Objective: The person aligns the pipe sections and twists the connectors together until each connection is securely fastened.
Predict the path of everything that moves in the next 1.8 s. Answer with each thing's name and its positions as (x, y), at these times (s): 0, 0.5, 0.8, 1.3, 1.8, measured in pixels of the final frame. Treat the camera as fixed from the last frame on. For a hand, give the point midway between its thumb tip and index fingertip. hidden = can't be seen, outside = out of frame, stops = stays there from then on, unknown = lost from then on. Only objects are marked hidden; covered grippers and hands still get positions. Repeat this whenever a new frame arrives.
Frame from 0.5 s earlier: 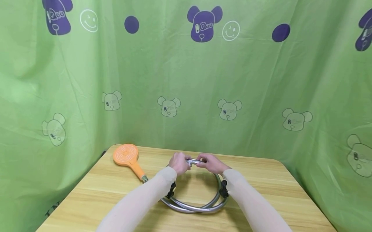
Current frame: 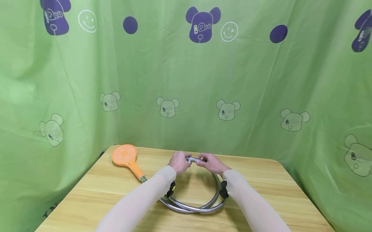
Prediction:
right hand: (206, 162) (213, 160) (216, 160) (222, 161) (227, 165)

